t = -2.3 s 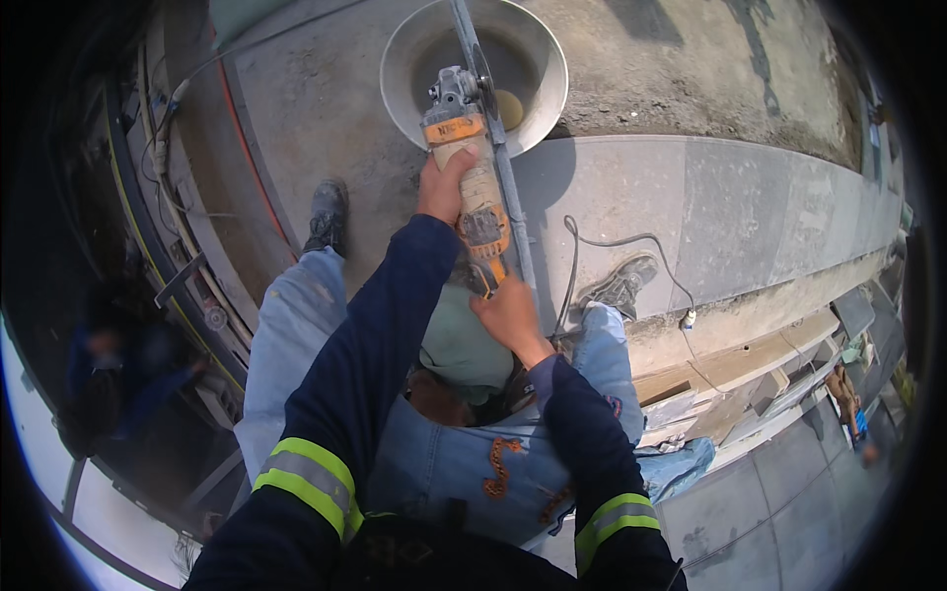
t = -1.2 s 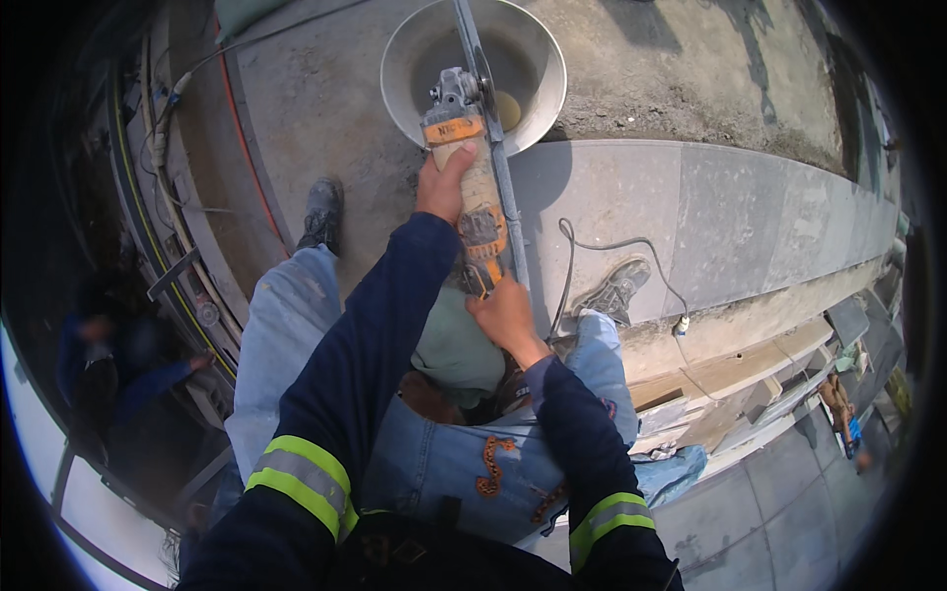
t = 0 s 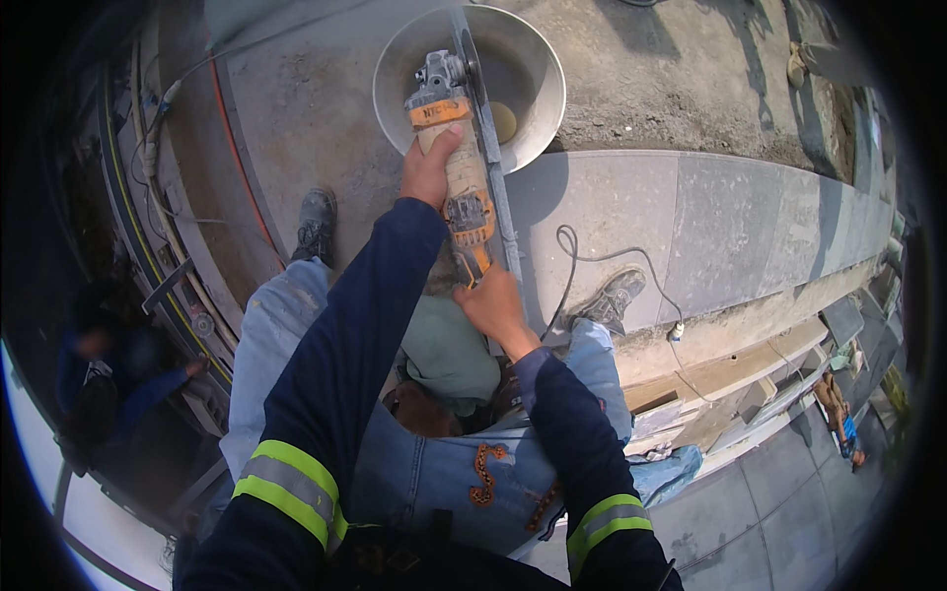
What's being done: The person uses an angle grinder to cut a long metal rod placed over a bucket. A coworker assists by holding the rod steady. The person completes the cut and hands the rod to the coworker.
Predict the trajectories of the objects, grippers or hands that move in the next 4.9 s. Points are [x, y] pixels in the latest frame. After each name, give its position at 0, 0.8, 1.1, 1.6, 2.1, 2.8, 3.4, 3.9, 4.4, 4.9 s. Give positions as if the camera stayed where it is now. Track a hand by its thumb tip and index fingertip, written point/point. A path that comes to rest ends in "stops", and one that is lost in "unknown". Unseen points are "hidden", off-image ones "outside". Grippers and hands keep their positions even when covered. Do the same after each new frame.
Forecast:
orange angle grinder: [459, 165] [455, 146] [461, 162] [470, 198] [471, 214] [471, 219] [469, 201] [466, 188] [462, 176] [462, 166]
left hand: [454, 128]/[455, 125] [450, 111]/[453, 109] [454, 125]/[455, 123] [466, 164]/[465, 155] [470, 185]/[467, 173] [467, 187]/[467, 181] [465, 166]/[467, 161] [462, 155]/[464, 151] [458, 141]/[460, 137] [459, 131]/[459, 128]
right hand: [459, 286]/[478, 265] [459, 273]/[477, 256] [460, 284]/[480, 266] [466, 308]/[485, 288] [469, 322]/[488, 298] [469, 337]/[486, 315] [469, 322]/[484, 300] [466, 309]/[483, 287] [463, 299]/[479, 279] [460, 290]/[482, 263]

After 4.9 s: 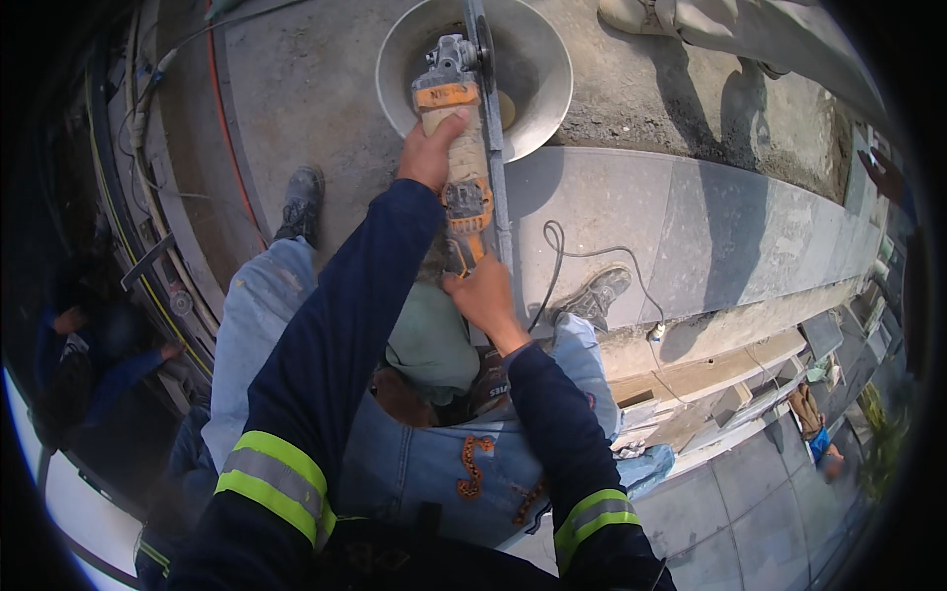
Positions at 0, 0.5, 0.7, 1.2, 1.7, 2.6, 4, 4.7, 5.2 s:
orange angle grinder: [460, 149] [461, 172] [455, 179] [446, 189] [444, 191] [459, 173] [461, 187] [465, 200] [467, 205]
left hand: [462, 113]/[460, 111] [459, 135]/[461, 132] [454, 139]/[459, 139] [437, 147]/[453, 157] [437, 153]/[454, 164] [458, 137]/[460, 133] [460, 150]/[461, 145] [467, 167]/[466, 158] [468, 173]/[466, 163]
right hand: [449, 275]/[472, 248] [450, 290]/[471, 269] [452, 293]/[475, 267] [447, 304]/[474, 276] [446, 310]/[474, 281] [451, 288]/[471, 267] [453, 299]/[474, 276] [455, 310]/[475, 289] [455, 314]/[475, 290]

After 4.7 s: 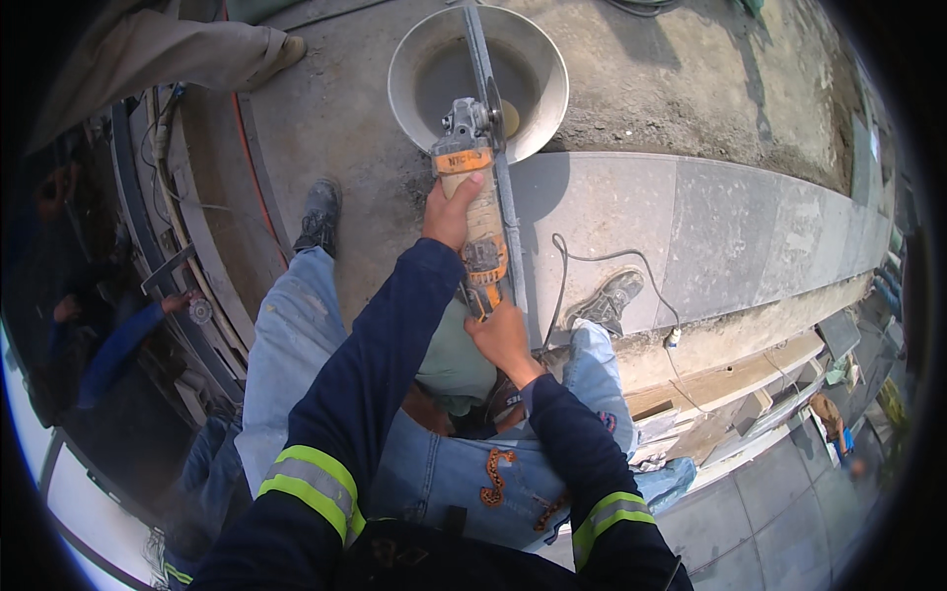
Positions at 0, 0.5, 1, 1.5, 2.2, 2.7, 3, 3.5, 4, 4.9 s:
orange angle grinder: [476, 208] [478, 213] [478, 213] [476, 202] [475, 194] [474, 188] [475, 181] [470, 164] [471, 163] [472, 182]
left hand: [476, 176]/[475, 168] [478, 181]/[476, 173] [478, 181]/[477, 174] [476, 168]/[475, 162] [475, 161]/[474, 156] [474, 154]/[476, 149] unknown
right hand: [469, 316]/[489, 296] [469, 320]/[489, 297] [471, 321]/[490, 297] [470, 312]/[490, 290] [469, 306]/[488, 283] [468, 301]/[488, 279] [467, 296]/[486, 272] [464, 284]/[484, 268] [467, 283]/[482, 270] [468, 298]/[488, 276]

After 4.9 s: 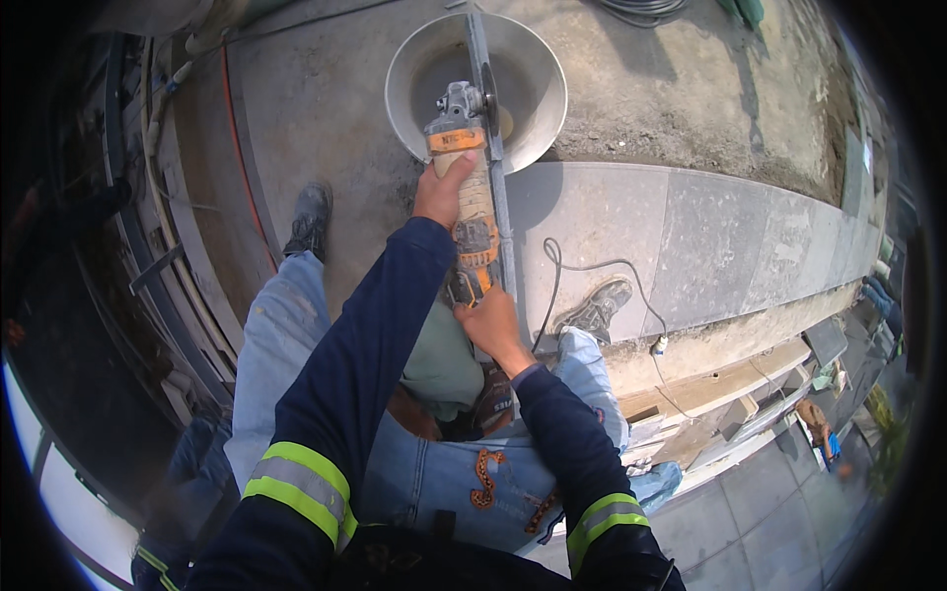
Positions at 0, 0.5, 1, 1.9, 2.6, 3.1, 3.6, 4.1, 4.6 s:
orange angle grinder: [468, 189] [466, 173] [464, 164] [466, 175] [473, 210] [474, 224] [476, 232] [476, 229] [474, 223]
left hand: [467, 153]/[467, 154] [463, 134]/[465, 137] [462, 124]/[464, 126] [463, 138]/[465, 140] [474, 178]/[471, 172] [477, 195]/[475, 184] [479, 202]/[475, 193] [481, 199]/[476, 190] [478, 191]/[473, 182]
right hand: [460, 305]/[480, 284] [456, 293]/[479, 271] [455, 286]/[475, 270] [457, 293]/[476, 272] [463, 318]/[481, 296] [465, 329]/[483, 307] stops

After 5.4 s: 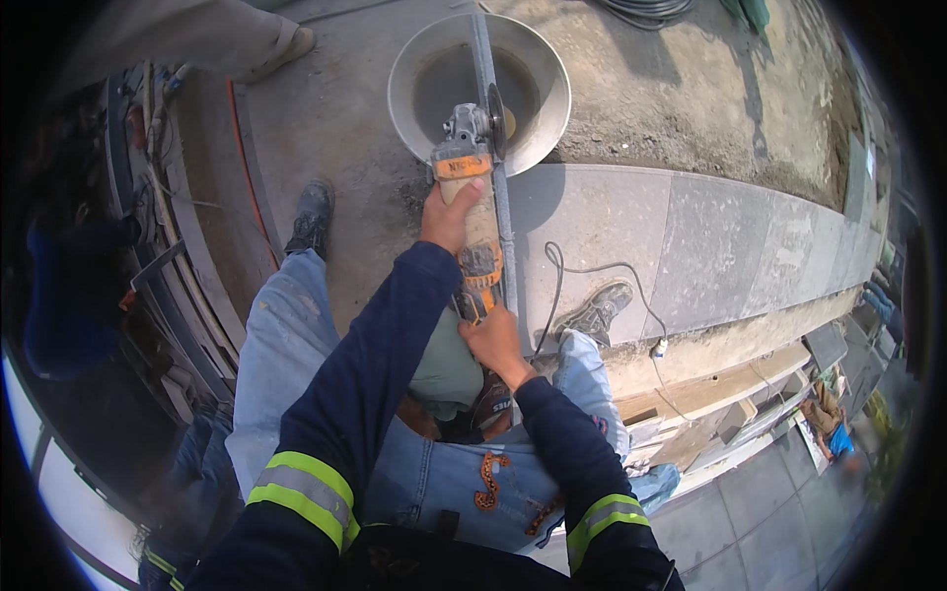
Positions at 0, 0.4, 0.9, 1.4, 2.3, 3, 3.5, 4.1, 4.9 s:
orange angle grinder: [473, 214] [471, 205] [466, 195] [460, 183] [450, 207] [451, 186] [457, 201] [459, 218] [439, 197]
left hand: [477, 183]/[473, 175] [470, 171]/[468, 168] [467, 160]/[466, 158] [458, 149]/[463, 152] [445, 168]/[459, 177] [445, 146]/[458, 158] [456, 168]/[463, 170] [458, 184]/[463, 182] [440, 129]/[450, 138]
right hand: [464, 321]/[481, 299] [461, 315]/[481, 292] [458, 306]/[478, 285] [453, 301]/[481, 273] [454, 320]/[479, 291] [452, 304]/[477, 276] [456, 313]/[482, 285] [457, 325]/[483, 296] [460, 377]/[475, 340]

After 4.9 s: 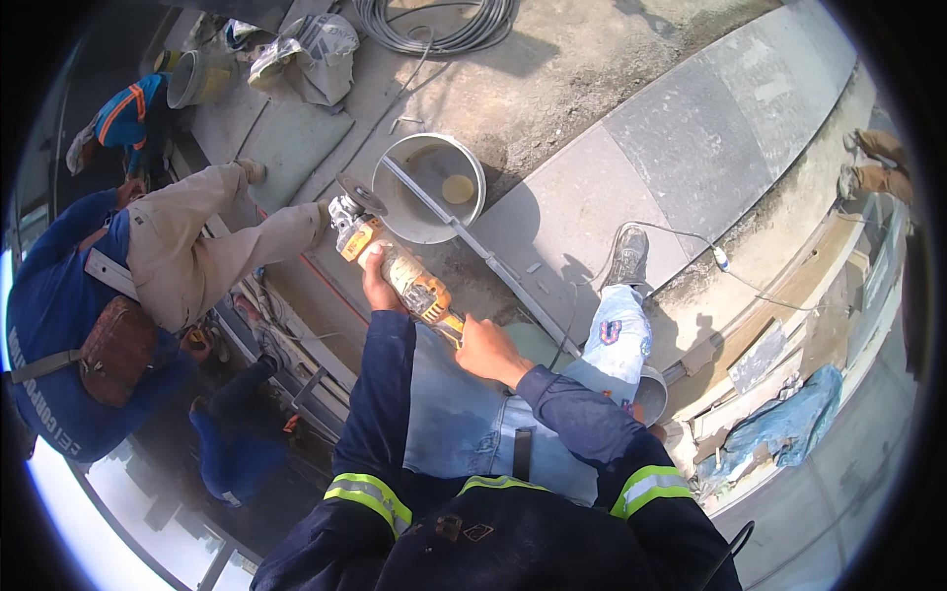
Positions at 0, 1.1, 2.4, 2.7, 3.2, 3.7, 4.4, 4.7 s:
orange angle grinder: [397, 269] [263, 180] [395, 293] [393, 293] [393, 305] [430, 290] [452, 259] [447, 263]
left hand: [373, 246]/[392, 239] [200, 127]/[256, 88] [365, 263]/[391, 246] [368, 272]/[394, 260] [370, 284]/[392, 273] [405, 268]/[426, 262] [428, 243]/[447, 238] [423, 246]/[443, 241]
right hand: [462, 347]/[470, 324] [482, 319]/[500, 305] [444, 389]/[459, 379] [436, 384]/[450, 374] [434, 384]/[442, 370] [466, 360]/[479, 348] [490, 330]/[506, 311] [493, 328]/[507, 306]

